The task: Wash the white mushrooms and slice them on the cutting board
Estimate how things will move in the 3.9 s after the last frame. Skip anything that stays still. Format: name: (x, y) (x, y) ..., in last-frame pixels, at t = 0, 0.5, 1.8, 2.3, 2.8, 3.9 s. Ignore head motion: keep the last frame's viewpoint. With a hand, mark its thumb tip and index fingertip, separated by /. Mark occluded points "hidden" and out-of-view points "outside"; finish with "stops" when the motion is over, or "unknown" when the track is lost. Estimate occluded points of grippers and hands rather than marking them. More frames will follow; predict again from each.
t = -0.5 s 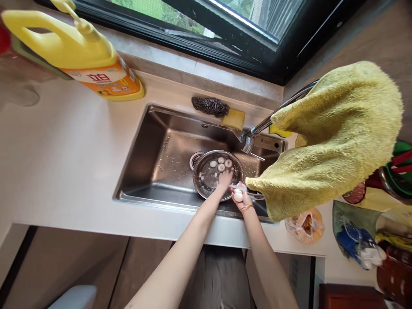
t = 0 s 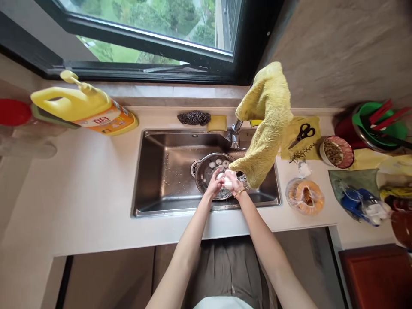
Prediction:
bunch of white mushrooms: (226, 181) (232, 183) (231, 178) (232, 183) (239, 180) (394, 295)
left hand: (225, 179)/(223, 170) (232, 178)/(232, 175) (235, 184)/(233, 169) (224, 173)/(225, 172) unknown

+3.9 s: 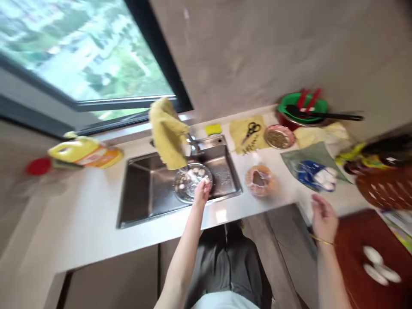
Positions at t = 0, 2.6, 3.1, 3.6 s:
left hand: (205, 179)/(204, 179) (192, 182)/(191, 175) (190, 178)/(193, 176) (191, 181)/(193, 178)
right hand: (312, 201)/(313, 193) (191, 177)/(190, 180) stops

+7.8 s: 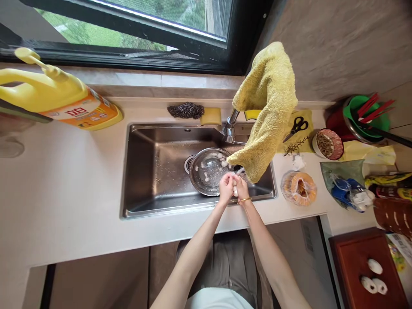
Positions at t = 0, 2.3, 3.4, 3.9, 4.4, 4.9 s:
bunch of white mushrooms: (235, 185) (238, 183) (383, 267) hidden hidden hidden
bunch of white mushrooms: hidden hidden (280, 197) (232, 173) (223, 175) (230, 181)
right hand: (234, 176)/(231, 179) (235, 182)/(238, 179) (368, 256)/(382, 256) (235, 165)/(229, 167) unknown

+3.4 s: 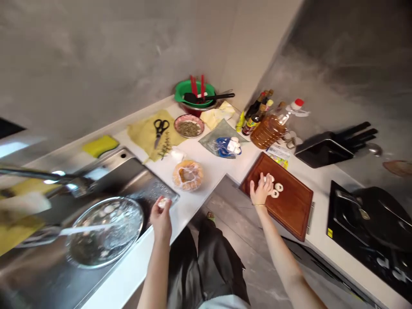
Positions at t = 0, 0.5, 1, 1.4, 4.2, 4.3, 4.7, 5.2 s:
bunch of white mushrooms: (162, 203) (103, 225) (108, 230) (131, 224) hidden hidden hidden (146, 211)
left hand: (170, 199)/(163, 196) (97, 224)/(102, 222) (95, 228)/(106, 223) (114, 221)/(112, 214) unknown
right hand: (251, 183)/(258, 175) (89, 219)/(91, 224) unknown

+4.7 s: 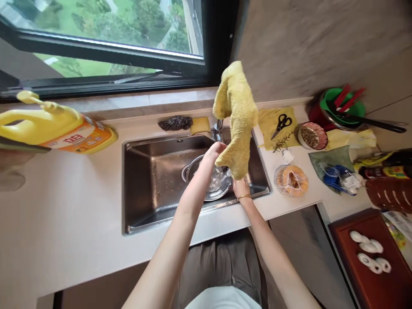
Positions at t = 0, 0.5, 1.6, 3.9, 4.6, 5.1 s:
bunch of white mushrooms: hidden (246, 184) (384, 275) hidden hidden hidden
black kitchen knife: hidden hidden hidden (209, 176) (220, 177) (240, 191)
right hand: (236, 178)/(236, 175) (247, 183)/(246, 180) (408, 291)/(405, 285) (218, 178)/(219, 181) (235, 187)/(234, 186) (247, 199)/(248, 194)

